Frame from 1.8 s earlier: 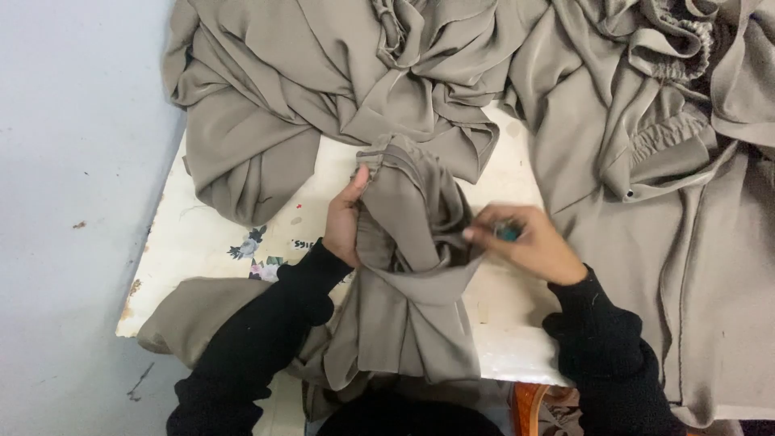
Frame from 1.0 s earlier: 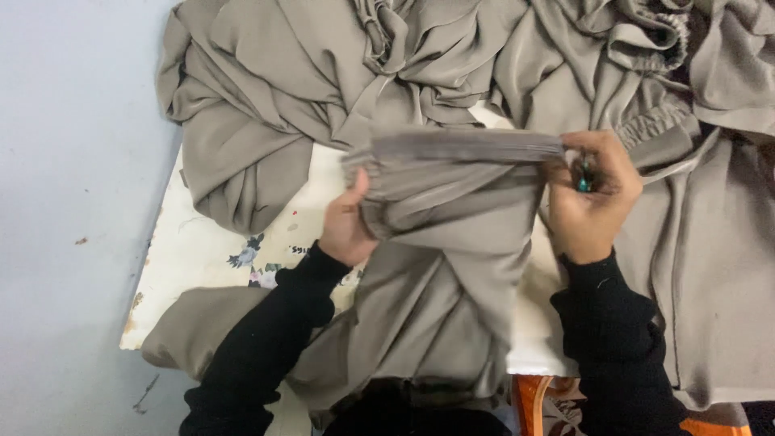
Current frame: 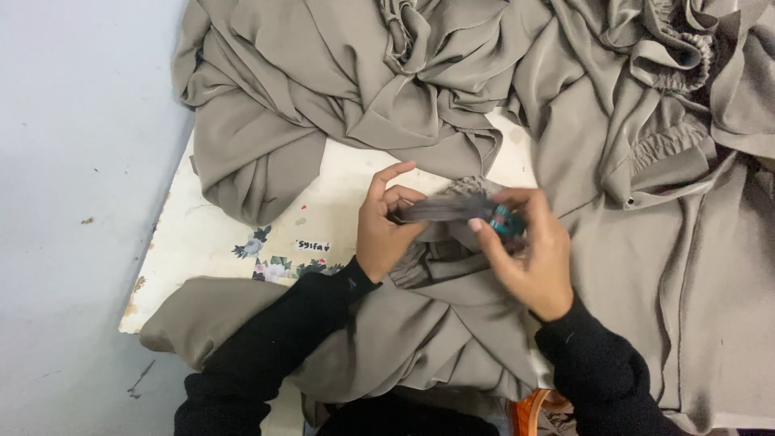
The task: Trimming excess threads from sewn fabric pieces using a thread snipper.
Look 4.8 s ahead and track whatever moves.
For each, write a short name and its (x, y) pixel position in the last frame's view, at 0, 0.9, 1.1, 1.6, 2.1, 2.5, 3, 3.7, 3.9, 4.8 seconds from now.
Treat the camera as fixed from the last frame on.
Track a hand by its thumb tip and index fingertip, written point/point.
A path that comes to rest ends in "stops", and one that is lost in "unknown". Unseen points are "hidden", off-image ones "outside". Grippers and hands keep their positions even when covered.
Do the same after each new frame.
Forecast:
teal thread snipper: (499, 223) (467, 253) (463, 298) (444, 228) (442, 230) (440, 233) (462, 261) (459, 226) (459, 225) (537, 227)
left hand: (428, 211)/(411, 164) (425, 217)/(408, 169) (427, 219)/(409, 167) (424, 218)/(399, 166) (427, 222)/(399, 166) (437, 220)/(399, 165) (424, 215)/(390, 157) (421, 213)/(389, 155) (424, 220)/(396, 159) (435, 229)/(448, 214)
right hand: (475, 224)/(498, 201) (455, 239)/(457, 233) (444, 302)/(431, 294) (453, 231)/(453, 221) (449, 235)/(450, 223) (453, 235)/(453, 236) (456, 255)/(457, 237) (470, 226)/(472, 219) (470, 224)/(471, 221) (489, 231)/(487, 205)

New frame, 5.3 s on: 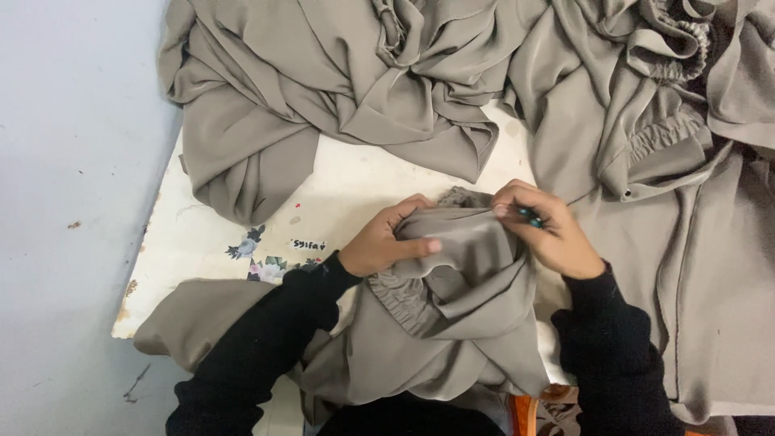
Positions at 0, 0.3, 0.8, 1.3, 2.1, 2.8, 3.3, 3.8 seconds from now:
teal thread snipper: (529, 217) (497, 207) (469, 224) (505, 219) (496, 237) (472, 241) (551, 196) (468, 221)
left hand: (438, 248)/(446, 218) (436, 231)/(424, 225) (436, 235)/(427, 237) (437, 234)/(429, 234) (440, 244)/(426, 217) (425, 245)/(417, 255) (402, 264)/(420, 275) (416, 264)/(435, 283)
right hand: (497, 215)/(490, 217) (478, 215)/(489, 193) (460, 225)/(465, 218) (475, 226)/(475, 215) (483, 223)/(476, 222) (460, 244)/(465, 233) (525, 183)/(519, 186) (434, 230)/(424, 219)

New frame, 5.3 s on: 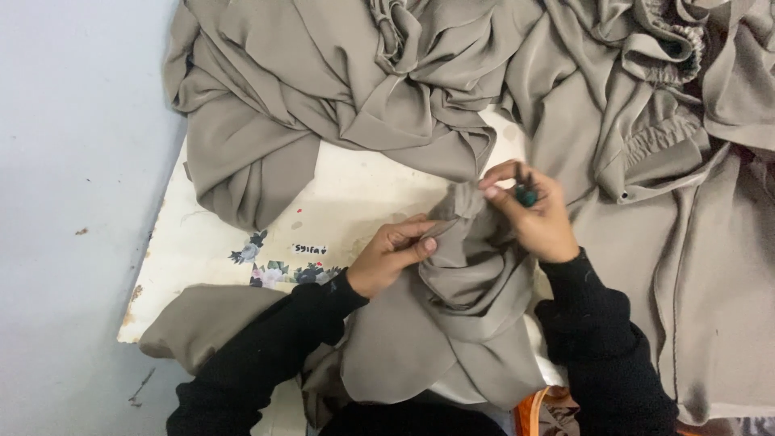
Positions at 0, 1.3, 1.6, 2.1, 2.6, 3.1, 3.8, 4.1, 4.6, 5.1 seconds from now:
taupe garment with elastic waistband: (442, 309) (434, 308) (433, 307) (416, 297) (398, 286) (400, 283) (435, 314) (434, 313) (431, 316) (428, 318)
teal thread snipper: (524, 191) (472, 222) (483, 216) (484, 233) (487, 231) (449, 208) (521, 210) (487, 228) (493, 242) (480, 237)
left hand: (443, 235)/(456, 218) (430, 220)/(431, 213) (428, 228)/(430, 216) (377, 178)/(367, 175) (369, 177)/(347, 130) (379, 175)/(373, 176) (443, 256)/(422, 231) (451, 254)/(424, 227) (441, 251)/(421, 231) (437, 253)/(418, 230)
right hand: (482, 187)/(482, 182) (451, 229)/(461, 222) (462, 220)/(471, 218) (441, 254)/(450, 227) (477, 239)/(474, 227) (426, 216)/(422, 205) (485, 211)/(487, 203) (467, 233)/(462, 238) (479, 250)/(469, 248) (468, 246)/(464, 230)

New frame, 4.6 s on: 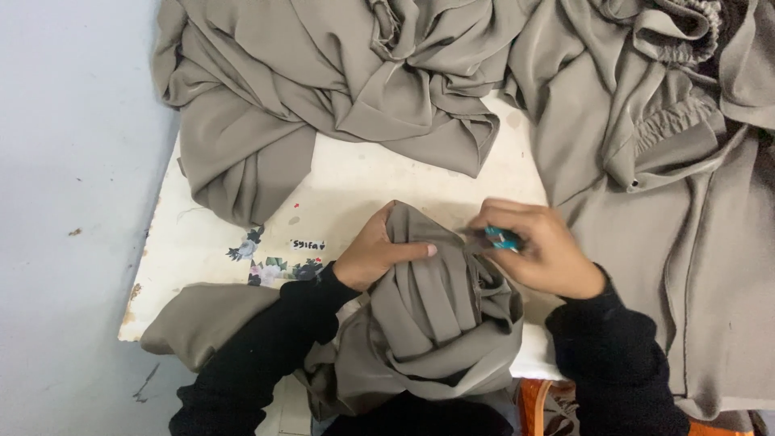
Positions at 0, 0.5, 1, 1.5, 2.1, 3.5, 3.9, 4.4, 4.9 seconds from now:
taupe garment with elastic waistband: (430, 315) (427, 317) (425, 318) (428, 317) (430, 322) (427, 318) (426, 317) (412, 321) (416, 331)
teal thread snipper: (494, 239) (480, 233) (483, 247) (492, 229) (493, 229) (486, 237) (494, 236) (493, 281) (509, 267)
left hand: (440, 248)/(419, 227) (436, 250)/(416, 226) (448, 250)/(431, 216) (431, 241)/(416, 228) (432, 244)/(418, 226) (427, 245)/(414, 225) (428, 245)/(412, 223) (402, 230)/(384, 236) (416, 246)/(422, 250)
right hand: (480, 246)/(469, 245) (468, 242)/(463, 226) (459, 251)/(456, 238) (480, 240)/(482, 221) (467, 239)/(460, 232) (459, 245)/(458, 240) (459, 242)/(455, 239) (460, 297)/(458, 297) (460, 282)/(467, 284)

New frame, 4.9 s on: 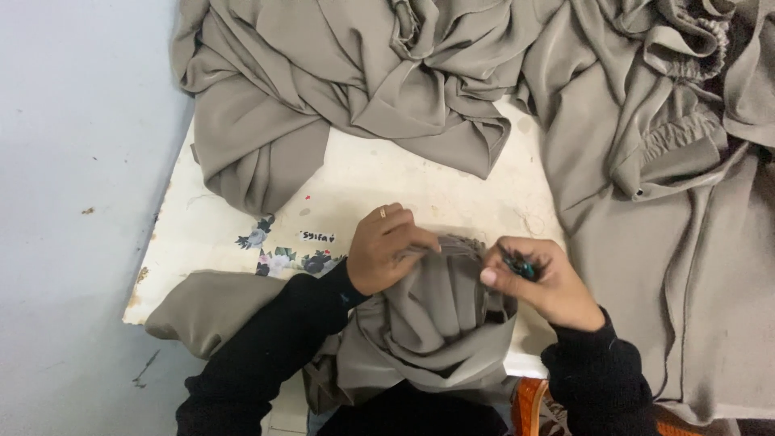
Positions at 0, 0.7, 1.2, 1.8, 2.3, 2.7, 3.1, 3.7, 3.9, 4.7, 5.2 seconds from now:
teal thread snipper: (521, 265) (473, 261) (468, 262) (483, 277) (486, 273) (497, 294) (489, 263) (471, 264) (470, 268) (503, 301) (522, 355)
left hand: (428, 242)/(435, 246) (428, 237)/(418, 255) (430, 243)/(415, 254) (439, 253)/(418, 261) (451, 268)/(446, 245) (437, 251)/(430, 262) (432, 269)/(425, 275) (436, 273)/(424, 280) (435, 272)/(423, 279) (433, 271)/(440, 289) (412, 268)/(436, 298)
right hand: (472, 278)/(478, 281) (481, 258)/(481, 252) (479, 258)/(480, 257) (454, 273)/(458, 252) (481, 264)/(481, 259) (464, 306)/(477, 273) (472, 270)/(481, 251) (460, 266)/(465, 258) (456, 270)/(463, 261) (472, 337)/(490, 287) (471, 344)/(480, 341)

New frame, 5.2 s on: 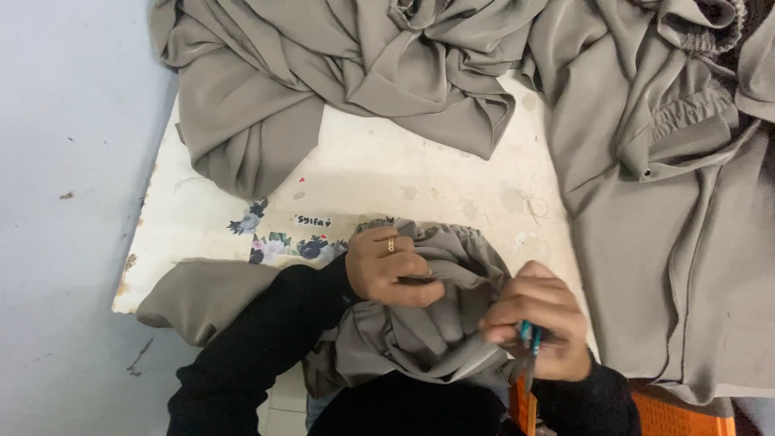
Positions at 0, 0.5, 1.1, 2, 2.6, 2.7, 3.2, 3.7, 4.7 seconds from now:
taupe garment with elastic waistband: (418, 322) (420, 323) (424, 314) (423, 310) (422, 310) (425, 312) (421, 309) (423, 307) (426, 315)
teal thread snipper: (529, 345) (468, 279) (601, 283) (496, 269) (491, 266) (510, 265) (515, 366) (497, 266) (520, 271)
left hand: (414, 255)/(438, 286) (425, 259)/(436, 283) (451, 268)/(451, 250) (439, 241)/(437, 251) (440, 238)/(439, 242) (438, 235)/(439, 234) (420, 206)/(426, 208) (432, 219)/(433, 185) (455, 248)/(443, 229)
right hand: (476, 334)/(485, 330) (475, 279)/(480, 264) (565, 263)/(566, 266) (478, 276)/(480, 260) (477, 268)/(480, 259) (498, 271)/(505, 254) (474, 370)/(477, 358) (460, 256)/(461, 249) (472, 261)/(490, 233)

